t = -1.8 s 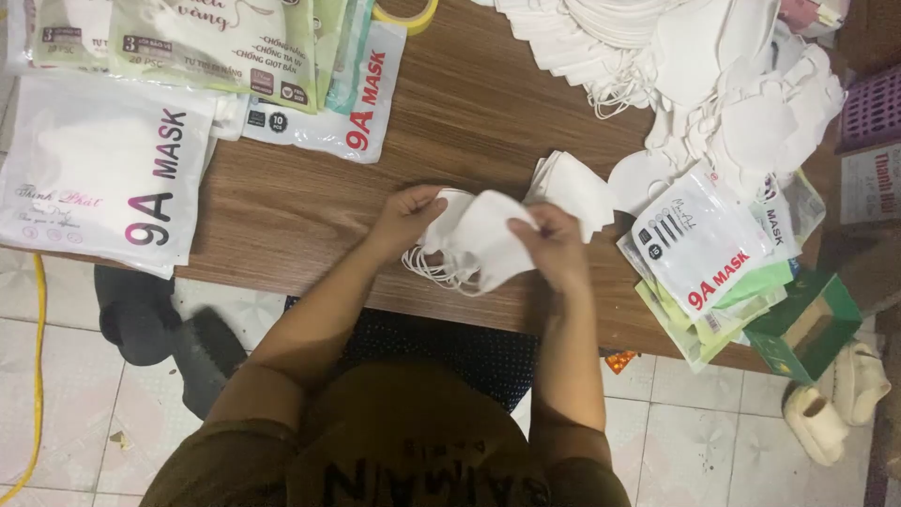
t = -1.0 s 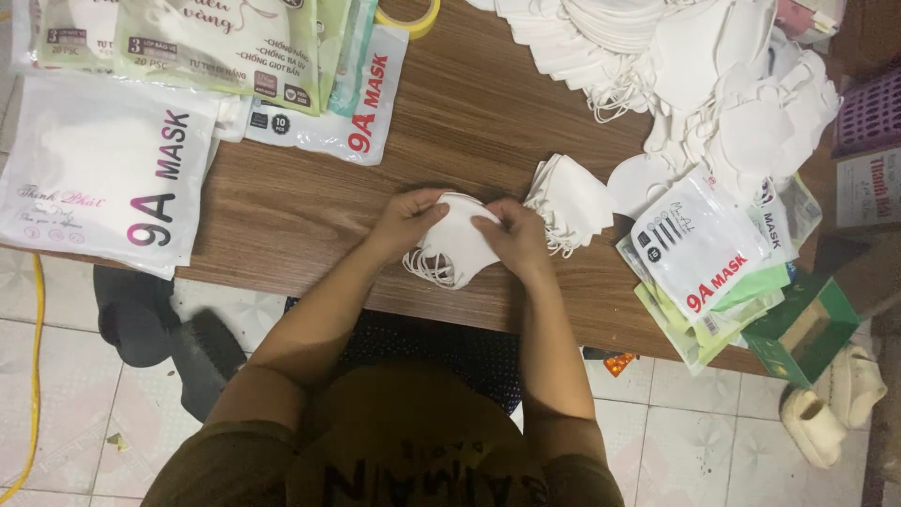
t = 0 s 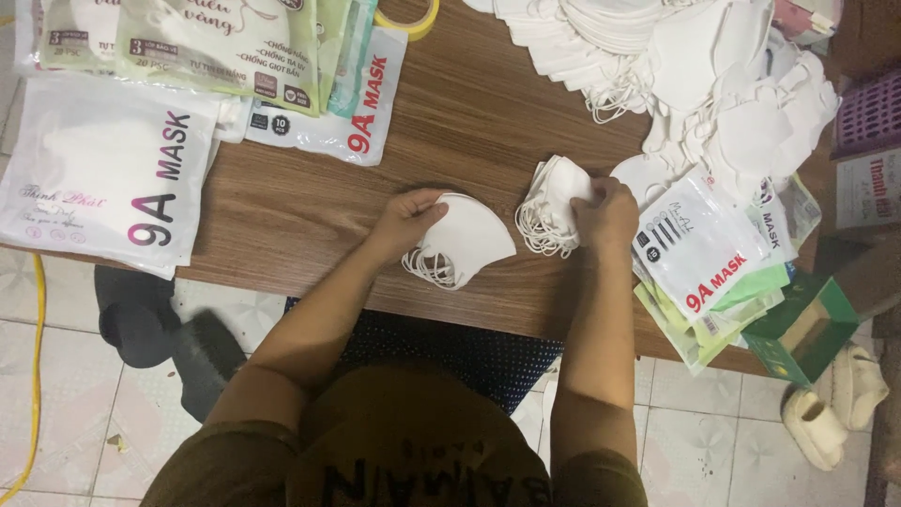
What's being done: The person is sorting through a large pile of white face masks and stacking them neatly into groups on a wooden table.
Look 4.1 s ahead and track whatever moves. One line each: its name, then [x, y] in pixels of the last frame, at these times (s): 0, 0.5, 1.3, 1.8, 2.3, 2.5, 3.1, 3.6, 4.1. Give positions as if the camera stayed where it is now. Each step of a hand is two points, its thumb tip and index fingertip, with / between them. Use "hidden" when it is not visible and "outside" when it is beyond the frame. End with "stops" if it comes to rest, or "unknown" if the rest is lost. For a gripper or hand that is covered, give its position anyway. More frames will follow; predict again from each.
white face mask: [563, 199] [572, 199] [460, 237] hidden hidden hidden hidden hidden hidden
white face mask: hidden hidden [572, 197] [572, 197] [562, 199] [562, 199] [462, 235] hidden hidden
right hand: [578, 199]/[596, 185] [590, 195]/[600, 192] [471, 225]/[479, 223] [530, 202]/[533, 196] [568, 202]/[592, 185] [586, 191]/[593, 190] [475, 221]/[481, 219] [546, 208]/[549, 198] [569, 203]/[595, 181]

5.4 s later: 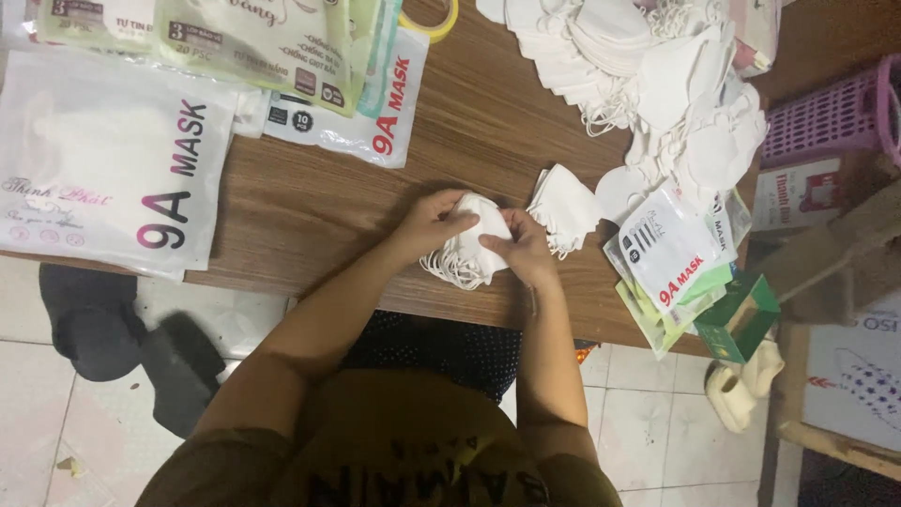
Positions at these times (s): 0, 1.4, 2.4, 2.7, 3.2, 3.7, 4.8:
white face mask: [567, 206] [593, 206] [503, 249] hidden hidden hidden hidden
white face mask: hidden hidden [581, 210] [562, 207] [575, 212] [491, 245] hidden
left hand: [478, 220]/[475, 197] [472, 218]/[472, 203] [470, 228]/[477, 210] [468, 227]/[476, 212] [472, 222]/[473, 205] [477, 216]/[479, 207] [464, 213]/[461, 208]
right hand: [473, 240]/[489, 220] [603, 202]/[610, 200] [513, 231]/[518, 228] [566, 205]/[589, 192] [597, 202]/[604, 203] [503, 231]/[508, 227] [469, 280]/[484, 240]

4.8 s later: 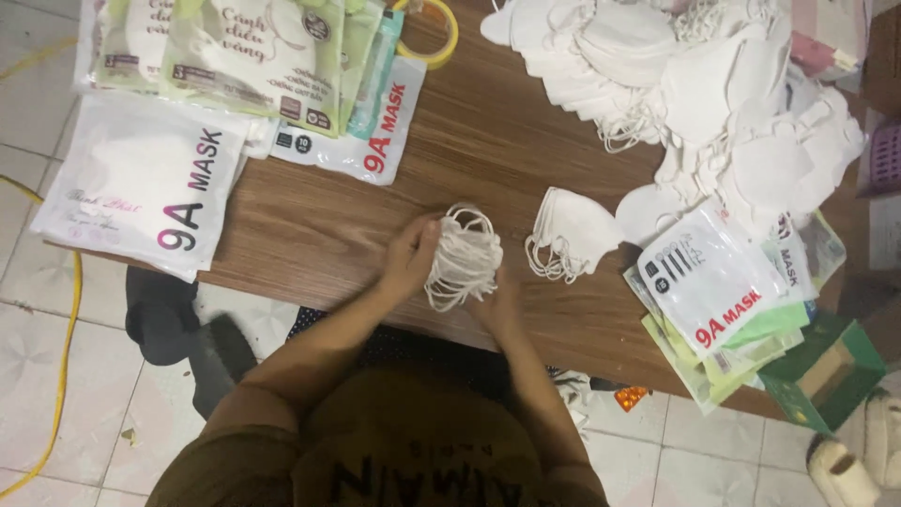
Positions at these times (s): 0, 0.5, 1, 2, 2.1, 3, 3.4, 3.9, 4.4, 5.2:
stack of white face masks: [463, 258] [468, 274] [446, 267] [458, 273] [454, 283] [449, 299] stops
left hand: [434, 217]/[444, 215] [419, 223]/[417, 195] [441, 266]/[440, 243] [440, 228]/[446, 241] [425, 219]/[439, 238] [434, 227]/[449, 266] [433, 228]/[446, 267] [437, 225]/[448, 263] [442, 225]/[450, 261] [440, 223]/[451, 255]
right hand: [459, 291]/[482, 252] [493, 276]/[497, 260] [493, 295]/[482, 259] [464, 288]/[472, 263] [472, 306]/[488, 278] [482, 300]/[493, 267] [493, 295]/[492, 278] [491, 292]/[489, 273] [492, 294]/[494, 272] [480, 291]/[491, 259]

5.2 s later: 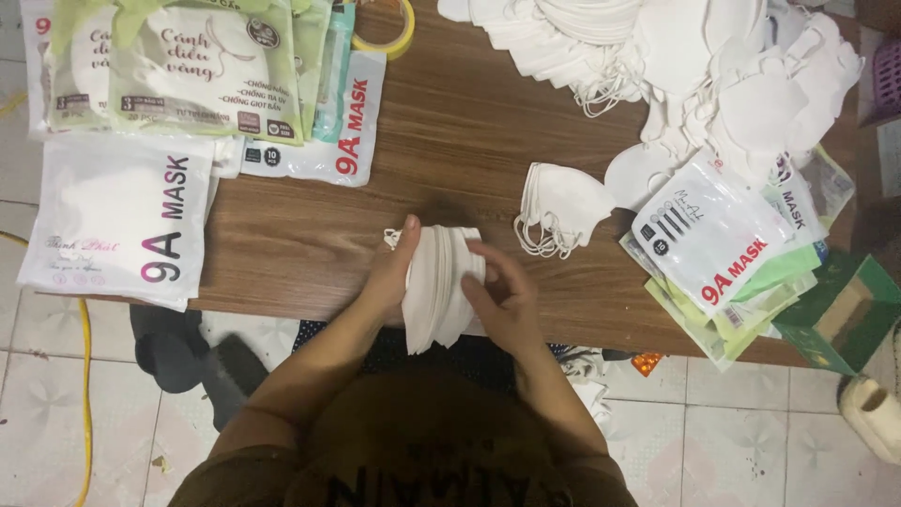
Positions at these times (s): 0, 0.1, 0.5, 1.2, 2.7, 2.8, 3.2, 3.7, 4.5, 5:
stack of white face masks: [441, 284] [442, 285] [435, 288] [440, 286] [439, 285] [439, 285] [441, 285] [439, 282] [424, 241] [446, 247]
left hand: [417, 212]/[436, 243] [415, 211]/[436, 249] [413, 213]/[427, 247] [417, 215]/[430, 249] [415, 215]/[431, 244] [418, 215]/[434, 245] [420, 213]/[432, 247] [426, 215]/[431, 251] [420, 266]/[421, 237] [445, 257]/[440, 231]
right hand: [468, 276]/[475, 242] [471, 274]/[475, 239] [456, 287]/[466, 252] [470, 272]/[467, 249] [448, 286]/[463, 239] [452, 284]/[465, 240] [463, 271]/[461, 242] [474, 263]/[485, 218] [447, 268]/[457, 237] [449, 259]/[469, 220]

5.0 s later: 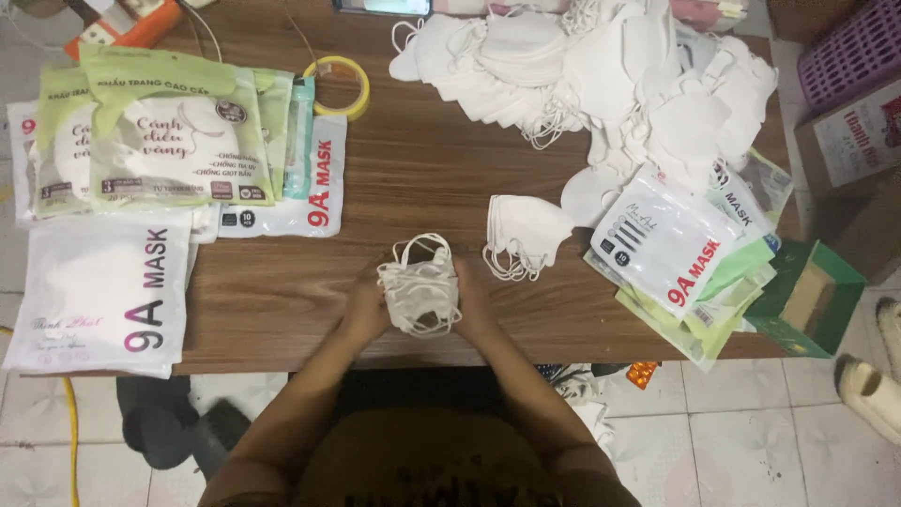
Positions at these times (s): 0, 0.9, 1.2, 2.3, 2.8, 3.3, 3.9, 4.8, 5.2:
stack of white face masks: [420, 287] [383, 266] [317, 265] [473, 331] [531, 261] [536, 261] [545, 263] [545, 264] [516, 276]
white 9A MASK pouch with red lettering: [660, 241] [668, 229] [589, 240] [414, 239] [411, 238] [405, 280] [410, 275] [400, 283] [385, 286]
left hand: [419, 297]/[412, 273] [393, 289]/[387, 296] [338, 295]/[338, 313] [438, 359]/[438, 323] [463, 289]/[449, 248] [469, 305]/[453, 268] [465, 308]/[466, 274] [437, 315]/[434, 294] [430, 288]/[424, 263]
right hand: [425, 298]/[439, 259] [628, 275]/[635, 261] [590, 249]/[624, 221] [471, 339]/[476, 306] [525, 265]/[536, 246] [534, 264]/[542, 246] [541, 267]/[547, 243] [544, 266]/[548, 242] [515, 283]/[515, 263]

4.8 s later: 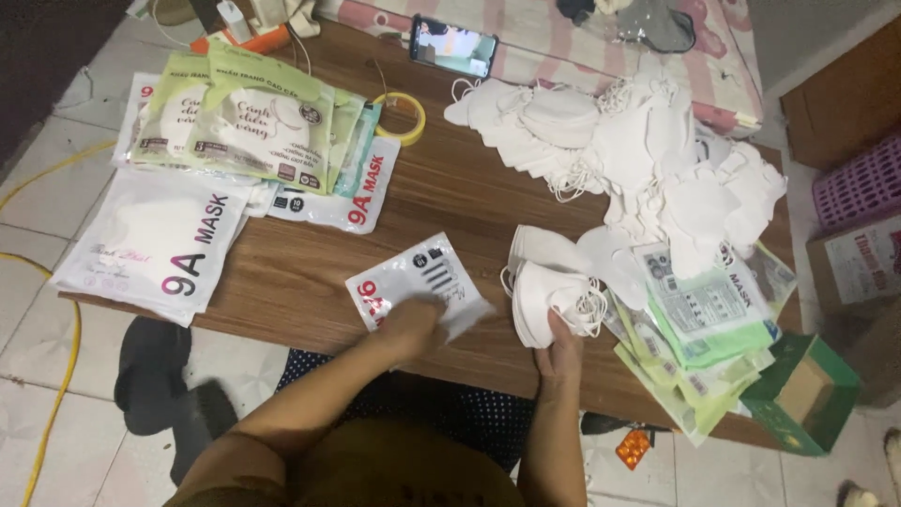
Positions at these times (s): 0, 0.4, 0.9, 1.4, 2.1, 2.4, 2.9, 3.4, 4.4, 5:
stack of white face masks: [553, 303] [524, 310] [460, 307] [447, 316] [441, 330] [430, 328] hidden hidden hidden hidden
white 9A MASK pouch with red lettering: [417, 292] [402, 293] [385, 301] [354, 293] [347, 316] [343, 323] [374, 325] [382, 344] [214, 266] [273, 256]
left hand: [444, 328]/[445, 310] [443, 303]/[442, 281] [443, 311]/[431, 285] [399, 298]/[396, 275] [419, 336]/[416, 285] [405, 322]/[403, 278] [437, 371]/[462, 318] [352, 348]/[351, 335] [186, 280]/[192, 288] [320, 326]/[336, 324]
right hand: [551, 304]/[559, 284] [522, 315]/[525, 299] [466, 319]/[463, 296] [442, 326]/[447, 295] [428, 346]/[443, 309] [412, 341]/[416, 309] [442, 341]/[436, 312] [417, 305]/[412, 283] [430, 309]/[426, 293] [533, 280]/[535, 268]

